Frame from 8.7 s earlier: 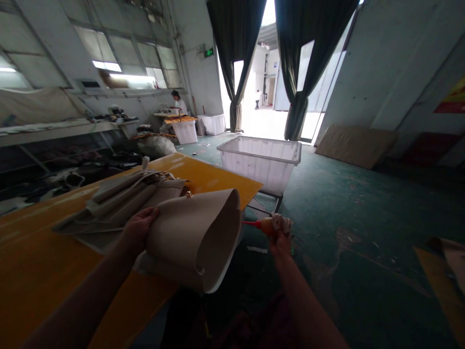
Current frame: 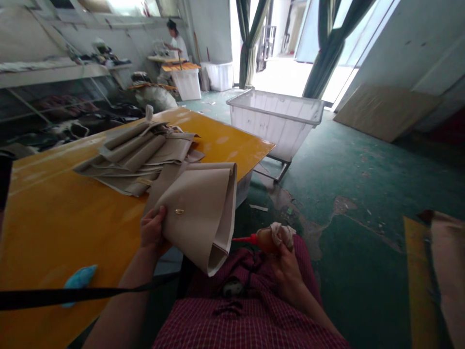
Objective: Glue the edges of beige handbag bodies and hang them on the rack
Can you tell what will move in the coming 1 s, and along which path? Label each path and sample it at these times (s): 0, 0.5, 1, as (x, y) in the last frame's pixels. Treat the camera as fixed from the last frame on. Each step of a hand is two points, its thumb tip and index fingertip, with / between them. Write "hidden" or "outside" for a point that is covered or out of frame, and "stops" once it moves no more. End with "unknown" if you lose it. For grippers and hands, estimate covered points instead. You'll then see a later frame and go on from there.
glue bottle with red nozzle: (269, 239) (266, 250) (263, 251)
right hand: (275, 235)/(280, 230) (273, 250)/(282, 238) (272, 253)/(281, 244)

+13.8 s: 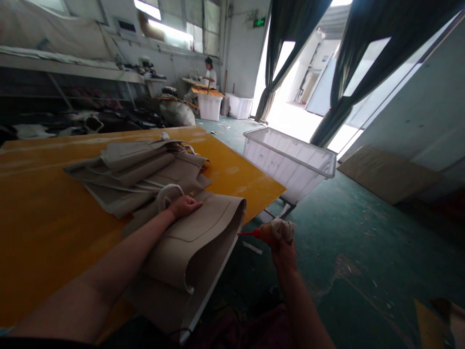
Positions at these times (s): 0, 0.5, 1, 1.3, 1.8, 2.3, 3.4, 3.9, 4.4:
beige handbag body: (193, 247) (195, 248) (195, 248) (196, 246) (200, 244) (199, 243) (204, 201) (196, 237) (195, 242)
glue bottle with red nozzle: (270, 233) (265, 251) (269, 245) (263, 261) (253, 286) (244, 306) (302, 300) (293, 285) (272, 261)
left hand: (204, 204)/(190, 211) (204, 204)/(191, 212) (204, 204)/(192, 212) (203, 204)/(192, 213) (203, 204)/(193, 213) (204, 203)/(194, 213) (211, 159)/(197, 172) (170, 214)/(161, 235) unknown
right hand: (275, 232)/(284, 224) (271, 251)/(280, 240) (275, 244)/(287, 238) (268, 261)/(279, 251) (260, 286)/(274, 270) (256, 304)/(268, 284) (313, 306)/(311, 293) (307, 291)/(303, 281) (281, 261)/(286, 255)

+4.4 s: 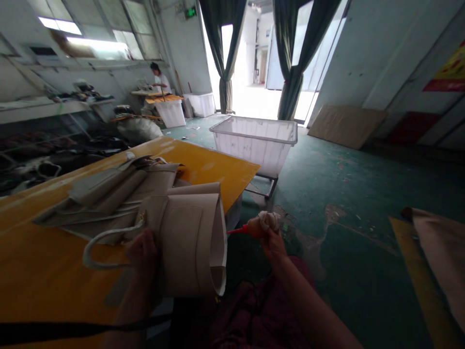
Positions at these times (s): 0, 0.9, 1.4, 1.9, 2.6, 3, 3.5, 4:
glue bottle with red nozzle: (258, 227) (258, 233) (260, 256) (265, 261) (260, 260) (263, 261) (262, 262) (269, 266)
right hand: (263, 223)/(269, 218) (261, 229)/(268, 222) (263, 249)/(269, 242) (272, 254)/(272, 249) (266, 259)/(274, 251) (270, 259)/(277, 249) (270, 261)/(275, 251) (274, 262)/(275, 256)

